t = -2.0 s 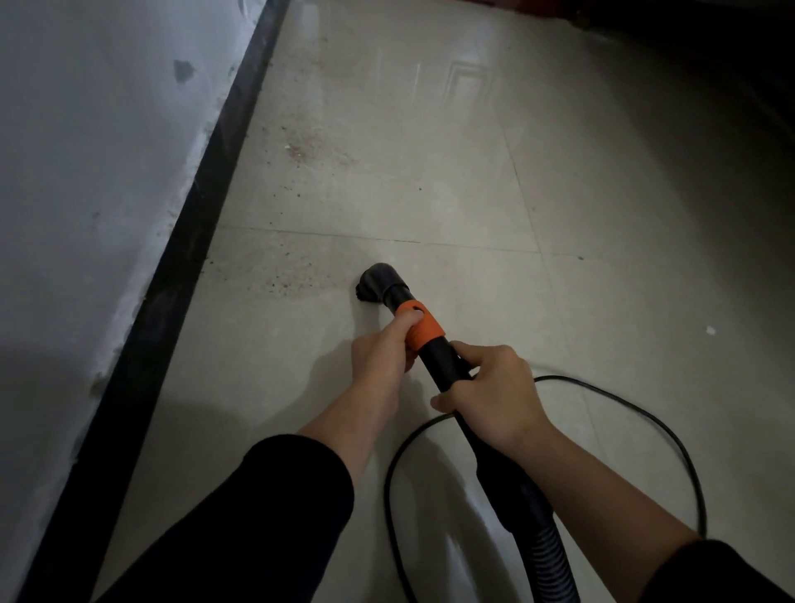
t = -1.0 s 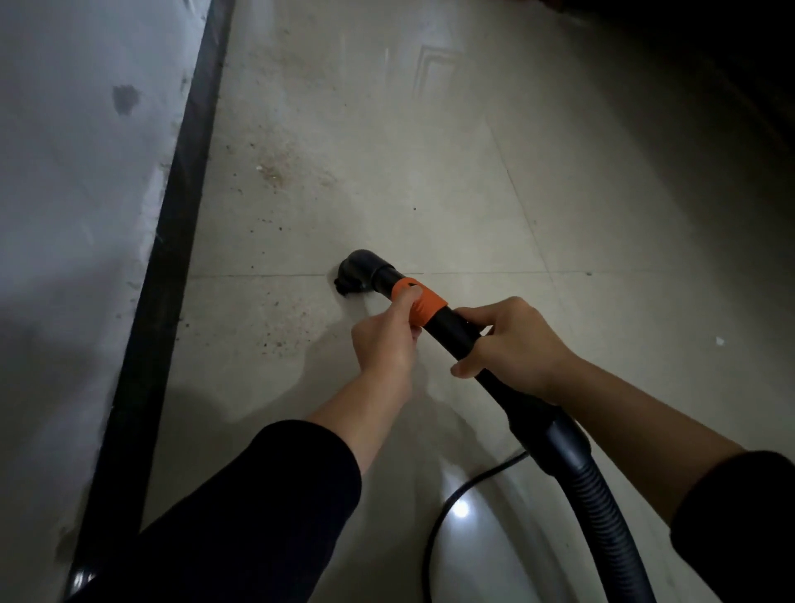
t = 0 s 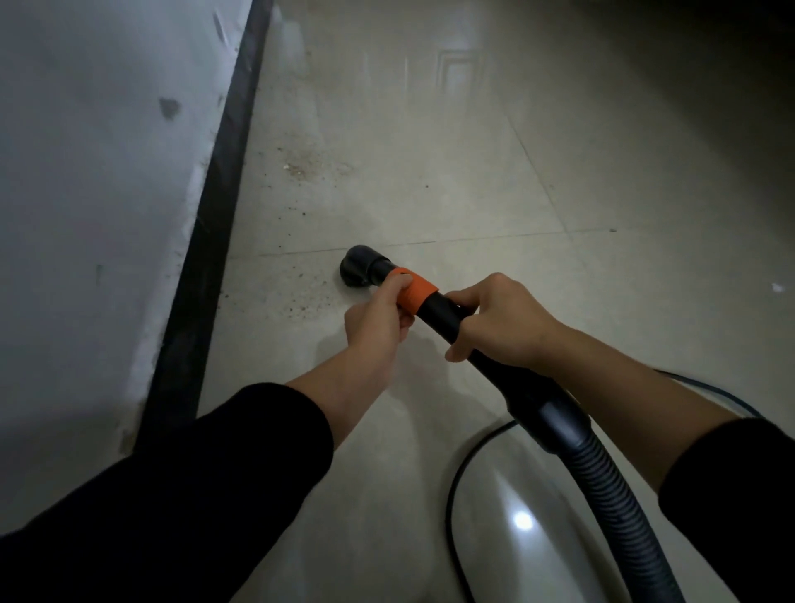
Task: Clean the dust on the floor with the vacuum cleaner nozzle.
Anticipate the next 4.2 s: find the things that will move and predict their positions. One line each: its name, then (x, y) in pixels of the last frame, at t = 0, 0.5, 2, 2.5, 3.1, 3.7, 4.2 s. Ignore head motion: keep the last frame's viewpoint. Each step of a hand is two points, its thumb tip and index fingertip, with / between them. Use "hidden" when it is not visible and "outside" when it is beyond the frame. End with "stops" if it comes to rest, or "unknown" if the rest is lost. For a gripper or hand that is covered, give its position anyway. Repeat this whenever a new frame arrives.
black vacuum hose and nozzle with orange collar: (441, 316) (449, 339) (341, 360) (322, 361) (318, 342) (308, 320) (331, 317)
left hand: (410, 276)/(408, 295) (415, 299)/(414, 319) (302, 320)/(304, 340) (281, 322)/(284, 349) (278, 301)/(281, 329) (272, 280)/(274, 306) (297, 278)/(299, 299)
right hand: (452, 353)/(436, 325) (464, 382)/(445, 351) (347, 406)/(335, 372) (332, 403)/(307, 371) (323, 380)/(302, 350) (305, 354)/(294, 325) (328, 352)/(323, 313)

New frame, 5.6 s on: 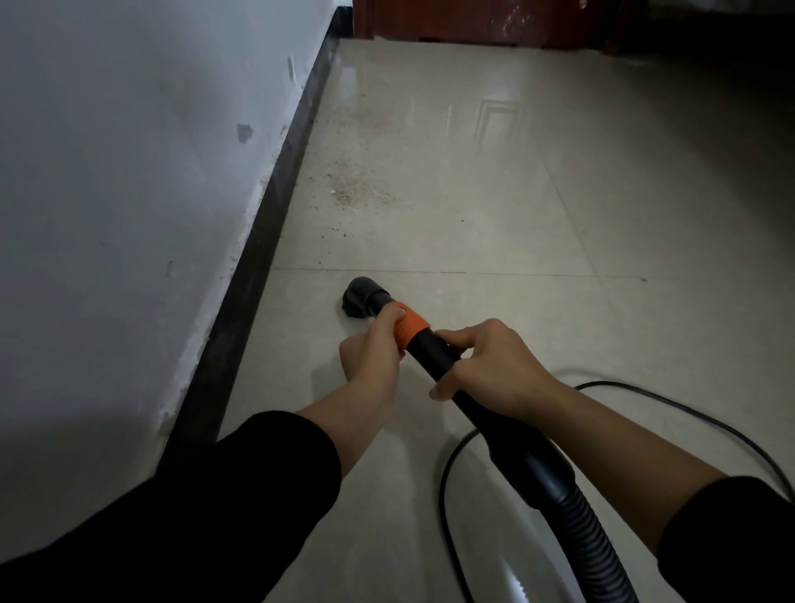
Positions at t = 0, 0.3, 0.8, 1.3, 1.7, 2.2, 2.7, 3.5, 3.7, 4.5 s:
black vacuum hose and nozzle with orange collar: (434, 354) (453, 349) (429, 315) (391, 297) (352, 292) (366, 311) (486, 335) (543, 252) (535, 248) (508, 221)
left hand: (403, 309)/(400, 333) (424, 306)/(420, 331) (401, 277)/(398, 300) (367, 263)/(364, 280) (325, 262)/(327, 276) (336, 274)/(341, 298) (446, 298)/(447, 323) (515, 219)/(507, 244) (509, 221)/(505, 239) (487, 195)/(483, 219)
right hand: (434, 396)/(422, 361) (455, 389)/(440, 352) (430, 348)/(417, 316) (391, 324)/(381, 297) (352, 314)/(344, 292) (371, 332)/(364, 312) (501, 368)/(476, 330) (550, 269)/(539, 254) (537, 262)/(528, 244) (506, 234)/(498, 212)

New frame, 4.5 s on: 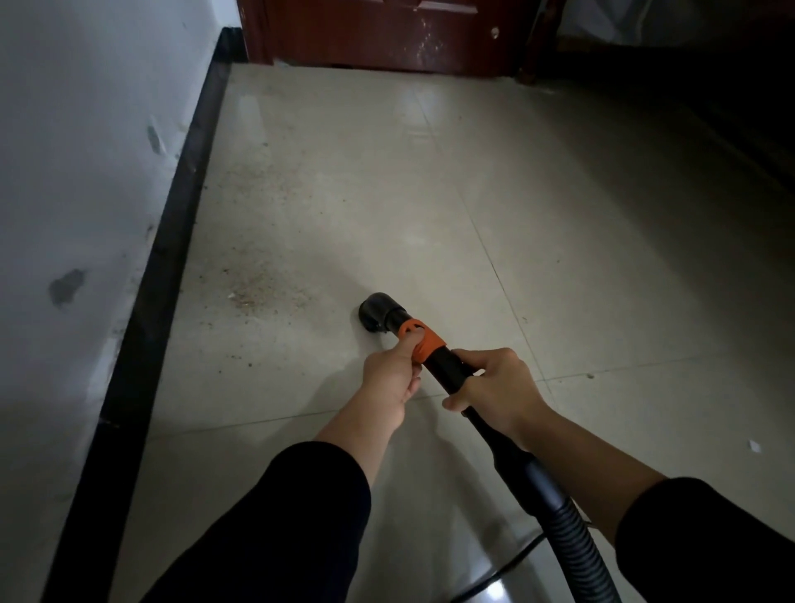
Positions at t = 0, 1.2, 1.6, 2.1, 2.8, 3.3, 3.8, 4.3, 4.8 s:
black vacuum hose and nozzle with orange collar: (448, 369) (357, 431) (314, 423) (268, 436) (250, 436) (240, 400) (250, 393) (299, 400) (325, 410)
left hand: (421, 328)/(419, 350) (323, 384)/(325, 413) (284, 376)/(283, 407) (237, 391)/(237, 422) (216, 396)/(218, 413) (209, 366)/(212, 379) (219, 357)/(229, 364) (270, 357)/(274, 370) (297, 364)/(300, 376)
right hand: (448, 405)/(436, 365) (361, 481)/(336, 432) (315, 473)/(293, 427) (267, 486)/(240, 442) (245, 488)/(223, 435) (234, 444)/(220, 406) (248, 421)/(241, 383) (296, 424)/(290, 389) (325, 436)/(319, 398)

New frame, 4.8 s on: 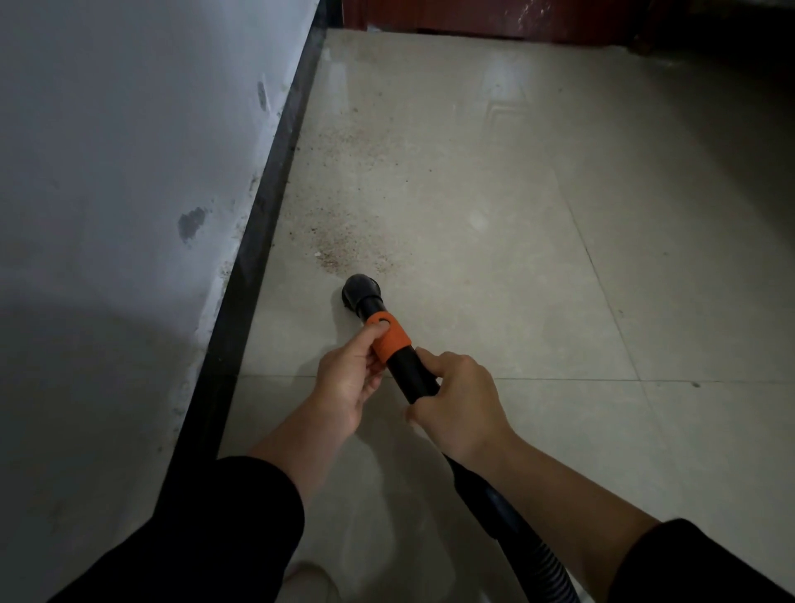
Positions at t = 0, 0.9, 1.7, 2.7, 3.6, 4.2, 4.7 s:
black vacuum hose and nozzle with orange collar: (411, 373) (437, 347) (491, 309) (483, 269) (487, 289) (459, 298) (419, 301)
left hand: (386, 324)/(387, 337) (411, 298)/(409, 311) (469, 267)/(465, 284) (462, 236)/(458, 255) (459, 255)/(455, 275) (428, 265)/(427, 282) (389, 267)/(386, 284)
right hand: (414, 398)/(408, 360) (433, 377)/(428, 330) (492, 339)/(486, 308) (485, 296)/(474, 258) (494, 319)/(473, 280) (466, 331)/(443, 292) (424, 333)/(403, 292)

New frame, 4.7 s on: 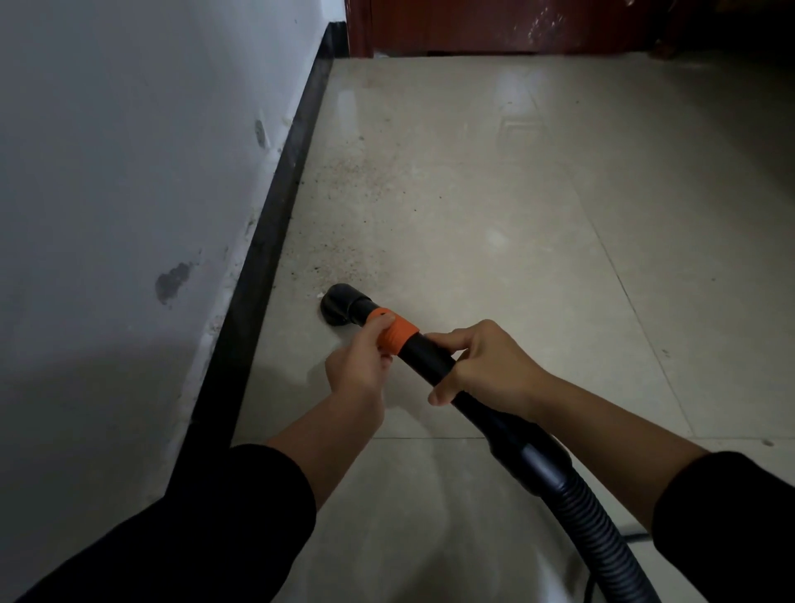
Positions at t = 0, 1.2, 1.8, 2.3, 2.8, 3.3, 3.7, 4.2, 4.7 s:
black vacuum hose and nozzle with orange collar: (426, 358) (462, 330) (460, 296) (450, 288) (430, 302) (414, 313) (398, 320) (372, 325) (358, 323)
left hand: (392, 318)/(389, 336) (434, 289)/(428, 300) (435, 263)/(429, 274) (424, 256)/(418, 269) (400, 269)/(396, 287) (383, 279)/(380, 299) (364, 284)/(362, 305) (337, 289)/(339, 313) (329, 290)/(326, 309)
right hand: (432, 400)/(407, 350) (463, 368)/(447, 319) (461, 328)/(449, 289) (450, 320)/(440, 277) (432, 335)/(415, 293) (418, 347)/(394, 303) (402, 354)/(376, 310) (378, 360)/(353, 316) (364, 357)/(343, 310)

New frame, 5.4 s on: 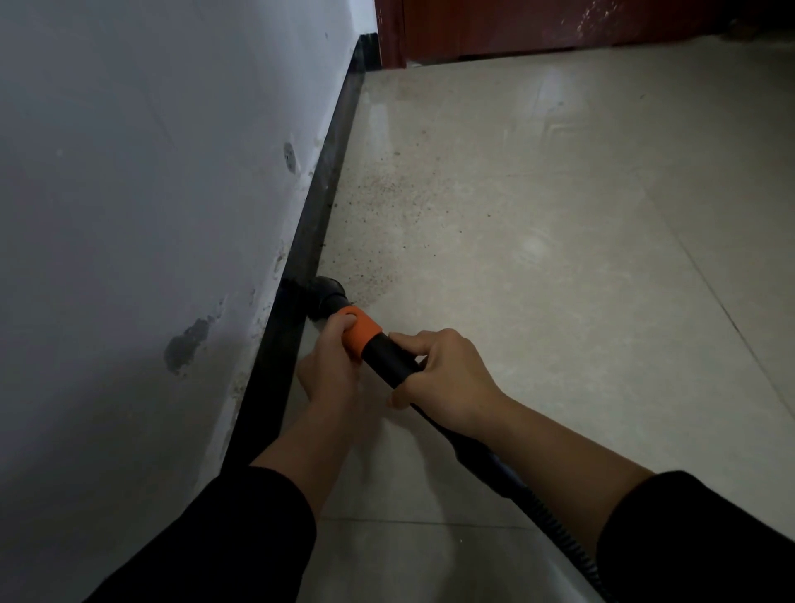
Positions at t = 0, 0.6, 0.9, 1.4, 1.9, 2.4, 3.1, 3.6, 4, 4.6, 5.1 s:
black vacuum hose and nozzle with orange collar: (391, 361) (416, 369) (436, 366) (464, 338) (489, 288) (532, 273) (575, 245) (583, 253) (531, 256) (479, 276) (460, 290)
left hand: (356, 320)/(359, 338) (382, 324)/(387, 341) (396, 321)/(400, 333) (426, 294)/(423, 307) (458, 247)/(457, 278) (501, 237)/(499, 258) (548, 212)/(545, 236) (551, 216)/(546, 238) (497, 221)/(494, 247) (441, 243)/(438, 273) (416, 255)/(416, 284)
right hand: (394, 399)/(381, 354) (421, 405)/(413, 362) (438, 401)/(427, 355) (464, 371)/(452, 329) (490, 313)/(477, 287) (538, 288)/(526, 266) (581, 261)/(579, 246) (592, 273)/(579, 254) (546, 275)/(524, 251) (489, 301)/(463, 262) (471, 313)/(441, 272)

